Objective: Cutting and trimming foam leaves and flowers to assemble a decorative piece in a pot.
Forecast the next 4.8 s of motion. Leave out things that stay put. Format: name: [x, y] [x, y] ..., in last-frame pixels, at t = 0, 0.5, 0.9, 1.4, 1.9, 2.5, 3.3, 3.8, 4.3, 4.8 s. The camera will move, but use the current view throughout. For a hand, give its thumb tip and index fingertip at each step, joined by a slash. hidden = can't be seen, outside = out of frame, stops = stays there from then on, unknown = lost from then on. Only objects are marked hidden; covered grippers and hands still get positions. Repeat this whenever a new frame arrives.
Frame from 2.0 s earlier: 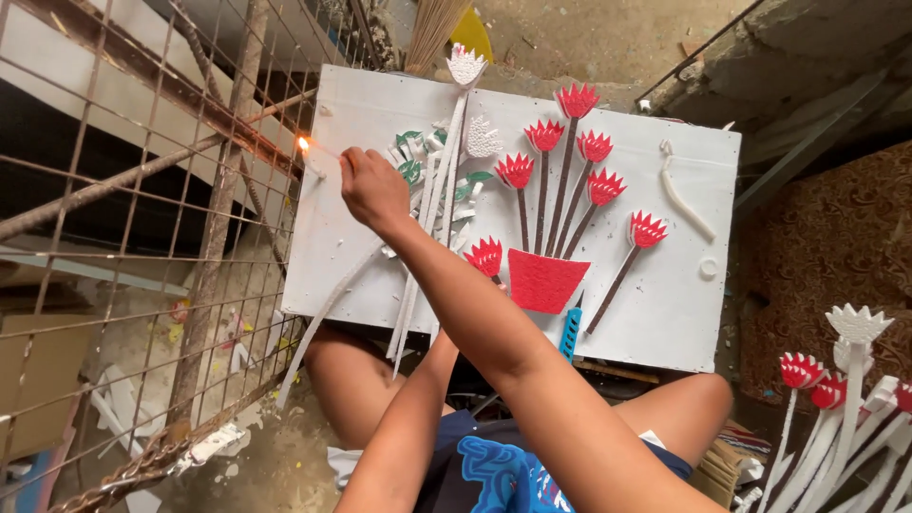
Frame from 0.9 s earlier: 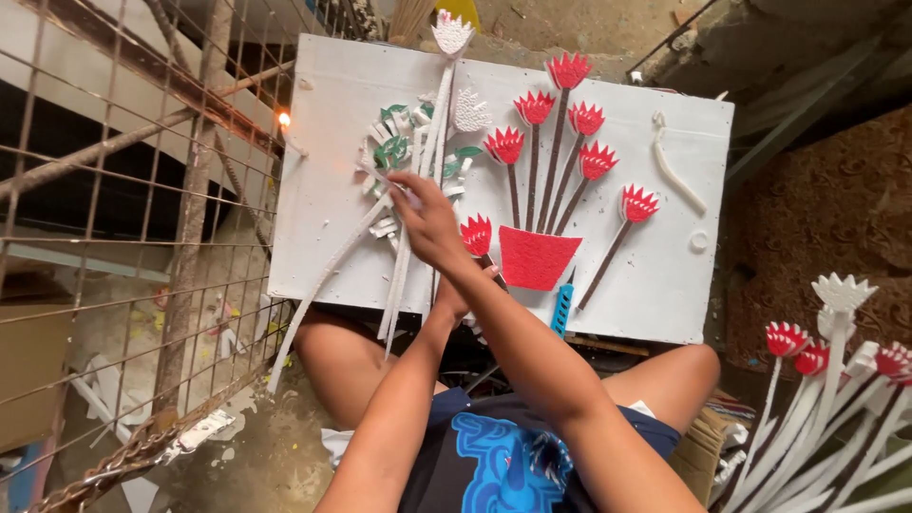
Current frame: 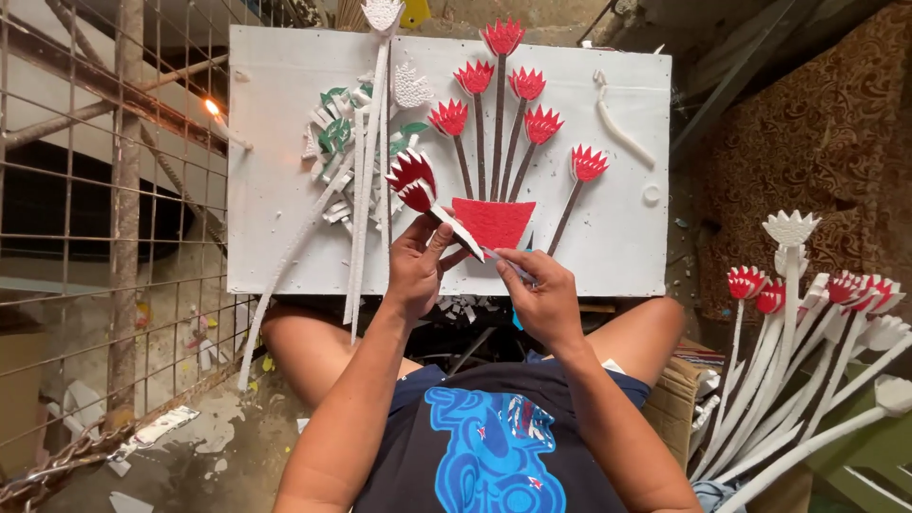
thin glue stick: [507, 264] [495, 260] [498, 258] [592, 232] [618, 256] stops
red foam flower with brown stem: [425, 200] [429, 201] [428, 198] [417, 191] [486, 181] [584, 175] [551, 121] [527, 130] [511, 146] [507, 152]
red foam pot with flowers: [493, 224] [493, 224] [493, 224] [493, 224] [493, 224] [486, 238] [494, 232] [491, 240] stops
left hand: [450, 223]/[454, 209] [454, 222]/[458, 209] [451, 221]/[455, 208] [437, 208]/[437, 195] [493, 215]/[482, 186] [479, 230]/[444, 220] [484, 225]/[478, 190] [481, 232]/[476, 182] [477, 238]/[472, 189] [478, 240]/[474, 190]
right hand: [498, 264]/[494, 251] [501, 266]/[499, 257] [515, 260]/[507, 256] [590, 238]/[591, 236] [529, 210]/[536, 196] [565, 193]/[567, 186] [528, 152]/[536, 139] [518, 158]/[518, 140] [507, 180]/[503, 172] [502, 184]/[496, 171]

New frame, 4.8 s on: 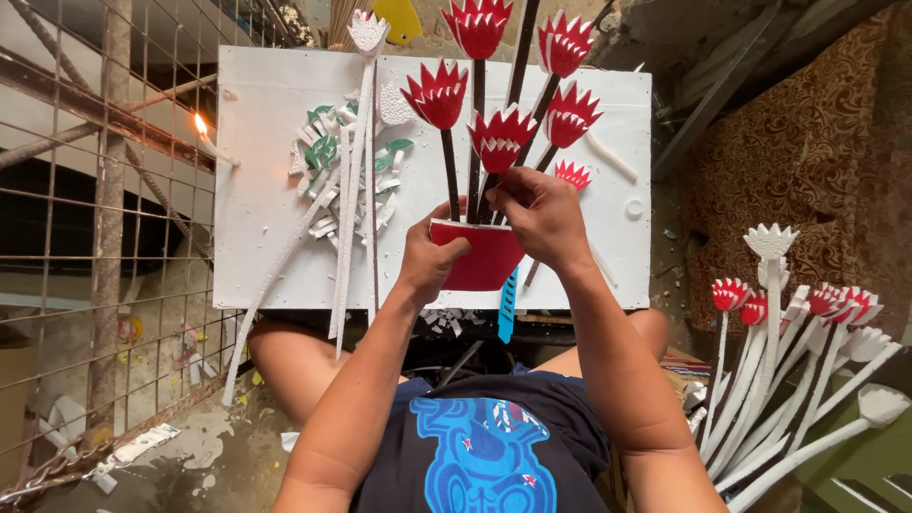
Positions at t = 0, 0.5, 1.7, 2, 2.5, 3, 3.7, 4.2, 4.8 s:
red foam flower with brown stem: [496, 162] [496, 165] [490, 167] [491, 168] [495, 168] [495, 170] [477, 160] [483, 174] [487, 175]

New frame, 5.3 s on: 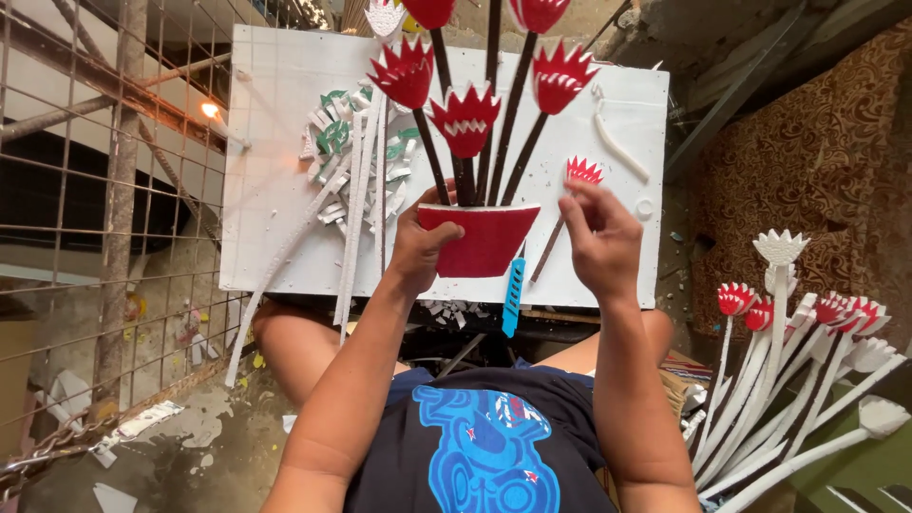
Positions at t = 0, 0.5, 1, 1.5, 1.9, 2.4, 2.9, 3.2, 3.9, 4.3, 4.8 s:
red foam flower with brown stem: [465, 147] [451, 153] [454, 162] [460, 154] [467, 150] [479, 142] [484, 132] [475, 133] stops
red foam flower with brown stem: [581, 177] [581, 177] [608, 176] [589, 188] [583, 176] [588, 171] [554, 215] [555, 201] [461, 182] [454, 144] [424, 228]
red foam pot with flowers: [477, 241] [470, 243] [469, 250] [475, 237] [480, 232] [483, 224] [484, 212] stops
blue utility knife: [513, 295] [513, 295] [513, 295] [513, 295] [513, 295] [513, 295] [513, 295] [513, 295] [513, 295] [550, 278] [541, 272]
left hand: [465, 232]/[455, 180] [458, 237]/[445, 192] [459, 242]/[447, 202] [463, 229]/[453, 195] [470, 224]/[455, 190] [472, 215]/[450, 179] [468, 199]/[445, 167] [464, 224]/[459, 208] [465, 229]/[461, 222] [453, 192]/[448, 187] [439, 270]/[433, 265]
right hand: [562, 202]/[564, 182] [558, 250]/[564, 254] [572, 234]/[578, 231] [554, 245]/[564, 244] [554, 231]/[564, 227] [551, 234]/[570, 221] [511, 268]/[518, 264] [515, 261]/[520, 253] [493, 269]/[496, 253] [537, 278]/[559, 263] [531, 291]/[543, 266]

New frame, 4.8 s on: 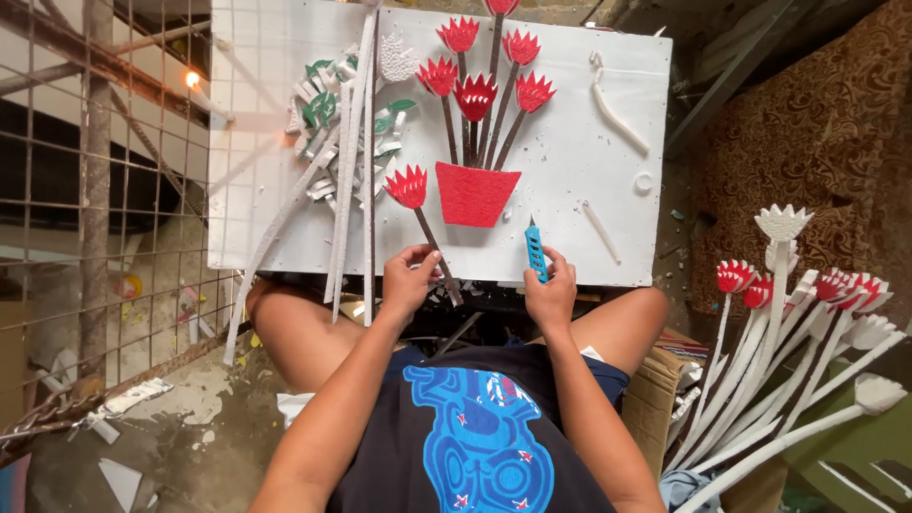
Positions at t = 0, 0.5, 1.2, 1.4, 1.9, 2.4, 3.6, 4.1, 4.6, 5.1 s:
red foam flower with brown stem: [418, 209] [412, 209] [405, 252] [406, 253] [407, 252] [407, 252] [415, 232] [425, 217] stops
blue utility knife: [536, 254] [464, 286] [482, 283] [483, 285] [481, 280] [479, 277] [526, 267] [545, 263] [453, 284] [434, 297]
small brown foam stem offcut: hidden hidden hidden hidden hidden hidden [497, 244] [537, 263] stops
left hand: [436, 254]/[431, 249] [442, 247]/[436, 245] [450, 255]/[451, 269] [468, 266]/[465, 259] [475, 251]/[477, 245] [481, 253]/[479, 246] [476, 260]/[482, 261] [461, 275]/[472, 269] [443, 247]/[434, 246] [440, 244]/[432, 242]
right hand: [530, 276]/[542, 251] [484, 298]/[480, 288] [501, 297]/[498, 287] [499, 299]/[498, 288] [496, 301]/[499, 278] [482, 304]/[491, 281] [515, 279]/[529, 270] [538, 270]/[552, 259] [471, 291]/[471, 277] [476, 310]/[475, 280]

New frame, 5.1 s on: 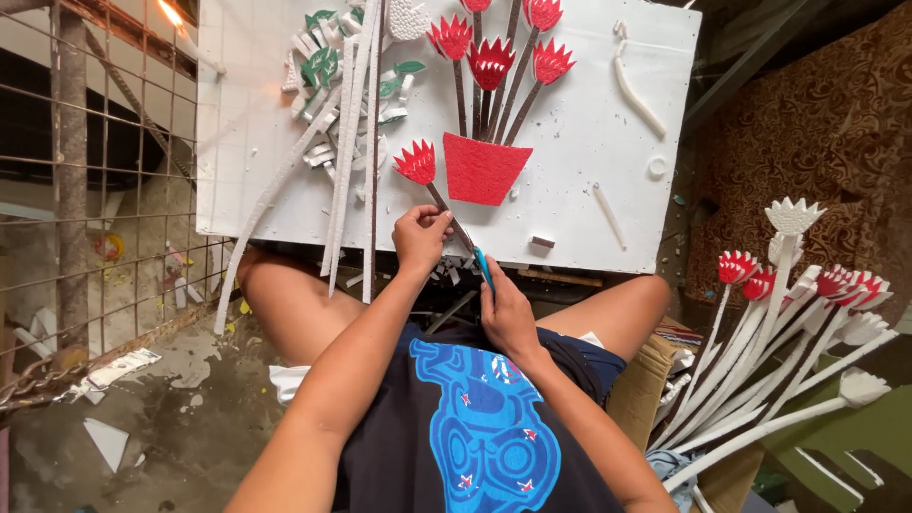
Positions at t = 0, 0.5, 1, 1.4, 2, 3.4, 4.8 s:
blue utility knife: [483, 266] [472, 258] [467, 253] [468, 251] [463, 240] [462, 245] [567, 198]
right hand: [485, 286]/[485, 255] [480, 280]/[479, 249] [479, 277]/[478, 246] [479, 278]/[478, 246] [473, 266]/[474, 235] [473, 266]/[474, 235] [559, 211]/[577, 186]

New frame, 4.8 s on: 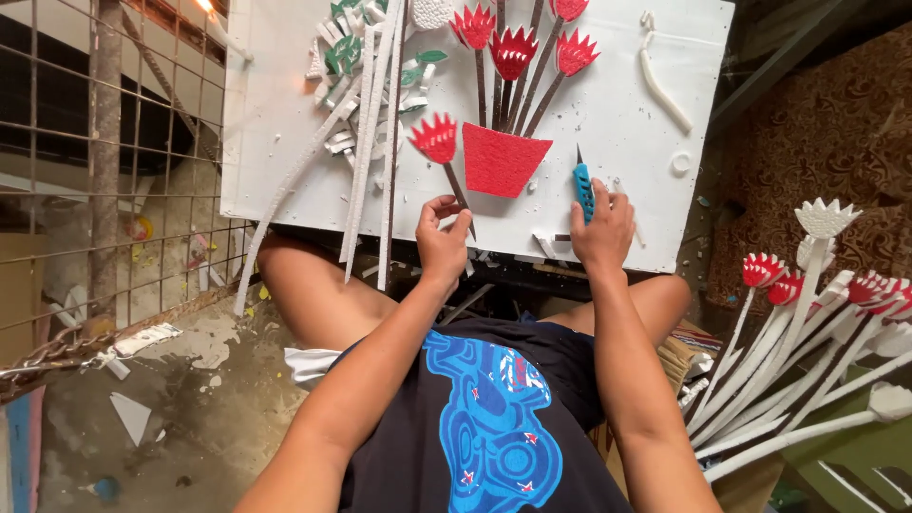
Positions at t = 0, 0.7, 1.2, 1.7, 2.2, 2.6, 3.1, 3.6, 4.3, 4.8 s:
red foam flower with brown stem: [510, 71] [510, 71] [523, 75] [528, 98] [533, 120] [534, 120] [528, 119] [521, 116] [532, 107] [520, 55]
red foam flower with brown stem: [446, 164] [634, 109] [597, 115] [650, 97] [613, 93] [594, 98] [583, 103] [573, 105] [582, 87] [609, 131]
red foam pot with flowers: [503, 160] [503, 160] [509, 170] [518, 200] [518, 213] [519, 214] [517, 215] [513, 215] [514, 202] [516, 157]
blue utility knife: [583, 191] [610, 218] stops
left hand: [468, 213]/[453, 199] [485, 172]/[474, 165] [507, 152]/[481, 119] [512, 182]/[506, 138] [509, 194]/[512, 157] [513, 197]/[512, 155] [512, 197]/[510, 157] [509, 193]/[506, 153] [509, 184]/[510, 144] [504, 134]/[497, 98]
right hand: [574, 206]/[594, 181] [599, 136]/[609, 125] [573, 126]/[574, 129] [610, 117]/[615, 107] [576, 114]/[591, 110] [568, 121]/[571, 115] [558, 128]/[562, 120] [551, 134]/[554, 128] [559, 111]/[572, 99] [587, 159]/[594, 146]

